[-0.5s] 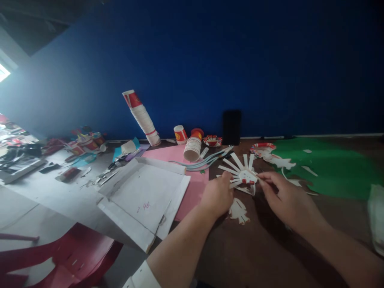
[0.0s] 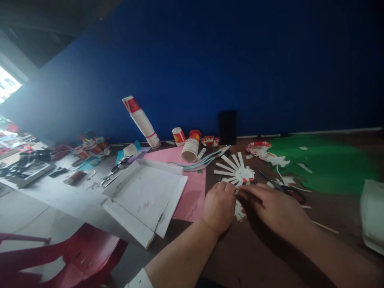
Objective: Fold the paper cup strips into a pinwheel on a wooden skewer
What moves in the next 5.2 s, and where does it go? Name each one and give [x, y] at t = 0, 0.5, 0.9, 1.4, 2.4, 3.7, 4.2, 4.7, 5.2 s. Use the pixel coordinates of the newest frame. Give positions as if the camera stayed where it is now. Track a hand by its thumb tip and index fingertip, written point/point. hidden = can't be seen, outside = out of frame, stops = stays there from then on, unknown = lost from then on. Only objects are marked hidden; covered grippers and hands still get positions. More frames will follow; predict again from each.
wooden skewer: [318, 225] [332, 219] [336, 233] [319, 222] [324, 228] [335, 241] [357, 249] [348, 240] [327, 225]
left hand: [232, 194]/[235, 194] [234, 194]/[234, 194] [234, 192]/[233, 196] [235, 194]/[234, 197] [239, 193]/[244, 196] [240, 188]/[239, 193] [239, 189]/[242, 187] [241, 189]/[240, 194] [238, 195]/[238, 197]
right hand: [247, 193]/[238, 188] [254, 197]/[255, 205] [247, 197]/[243, 200] [240, 194]/[249, 202] [246, 192]/[247, 197] [247, 192]/[240, 192] [249, 188]/[249, 193] [246, 191]/[249, 197] [249, 195]/[251, 203]

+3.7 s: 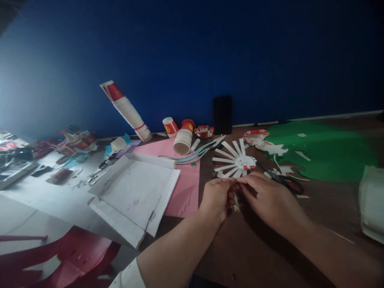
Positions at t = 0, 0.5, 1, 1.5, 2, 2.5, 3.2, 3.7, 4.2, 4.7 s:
paper cup cut into radial strips: [242, 163] [244, 161] [244, 161] [245, 165] [246, 167] [246, 170] [247, 171] [242, 172] [242, 177] [242, 178]
wooden skewer: [336, 234] [359, 240] [349, 232] [326, 215] [322, 202] [322, 202] [324, 202] [318, 198] [327, 208] hidden
left hand: [235, 180]/[234, 185] [235, 181]/[237, 178] [237, 181]/[235, 186] [233, 188]/[233, 189] [237, 187]/[236, 191] [241, 189]/[236, 190] [237, 188]/[236, 191] [243, 186]/[239, 180] [245, 185]/[242, 183] [241, 181]/[240, 178]
right hand: [243, 184]/[235, 184] [244, 180]/[244, 184] [241, 183]/[244, 188] [244, 187]/[247, 195] [249, 187]/[251, 194] [251, 189]/[251, 194] [254, 191]/[253, 196] [247, 181]/[243, 185] [245, 179]/[246, 188] [245, 176]/[247, 186]

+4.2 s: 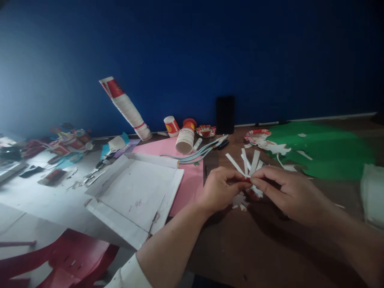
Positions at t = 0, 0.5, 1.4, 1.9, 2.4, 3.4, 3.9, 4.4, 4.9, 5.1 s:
paper cup cut into radial strips: [248, 176] [249, 177] [256, 172] [253, 170] [256, 172] [255, 176] stops
left hand: [252, 184]/[249, 182] [247, 180]/[246, 177] [260, 171]/[257, 168] [254, 172]/[252, 168] [260, 173]/[255, 172] [254, 176]/[256, 174] [256, 177]/[258, 176] stops
right hand: [253, 178]/[253, 187] [253, 175]/[254, 185] [260, 168]/[263, 182] [257, 170]/[254, 175] [256, 174]/[255, 176] [255, 173]/[260, 179] [258, 174]/[262, 182] [260, 173]/[272, 190] [257, 177]/[259, 185] [258, 176]/[260, 186]

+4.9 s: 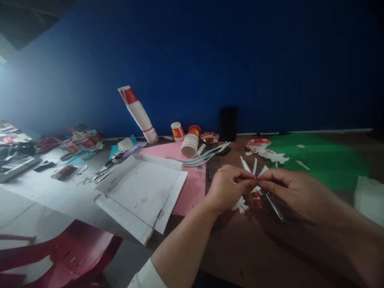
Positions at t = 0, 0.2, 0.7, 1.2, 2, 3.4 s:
right hand: [255, 181]/[257, 189] [256, 180]/[258, 189] [254, 180]/[253, 188] [256, 180]/[254, 184] [256, 181]/[256, 187] [256, 184]/[262, 196]

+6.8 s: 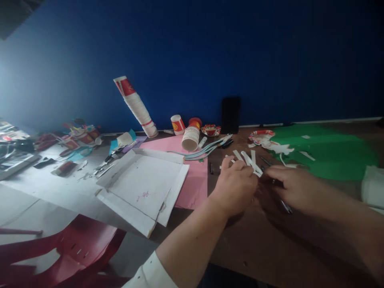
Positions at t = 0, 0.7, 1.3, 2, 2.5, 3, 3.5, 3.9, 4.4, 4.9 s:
paper cup cut into radial strips: [251, 166] [250, 166] [252, 175] [253, 174] [254, 175] [253, 175] [254, 175] [254, 176] [257, 180] [256, 179]
wooden skewer: [373, 208] [358, 200] hidden hidden hidden [360, 214] [361, 212] [364, 213] [373, 218] [365, 213]
left hand: [253, 183]/[252, 185] [253, 186]/[251, 189] [231, 178]/[246, 170] [237, 190]/[250, 183] [253, 187]/[254, 186] [256, 186]/[255, 186] [259, 185]/[255, 184] [257, 181]/[256, 179] [254, 179]/[260, 181] [256, 178]/[254, 182]

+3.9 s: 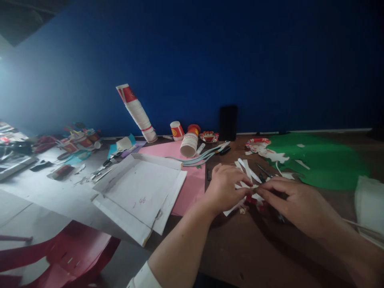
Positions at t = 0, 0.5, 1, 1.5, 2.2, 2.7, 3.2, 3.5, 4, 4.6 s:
paper cup cut into radial strips: [250, 184] [253, 188] [252, 188] [251, 186] [251, 192] [247, 191] [248, 192] [247, 192] [248, 193] [249, 188]
wooden skewer: [354, 224] [363, 230] [355, 225] [347, 218] [363, 230] [343, 220] [346, 218] [346, 219] [346, 213] [360, 220]
right hand: [258, 189]/[260, 201] [258, 188]/[260, 199] [259, 190]/[257, 194] [260, 193]/[254, 193] [257, 192]/[255, 197] [251, 194]/[255, 197] [256, 194]/[257, 198] [255, 194]/[255, 198] [256, 194]/[254, 194] [259, 188]/[258, 190]

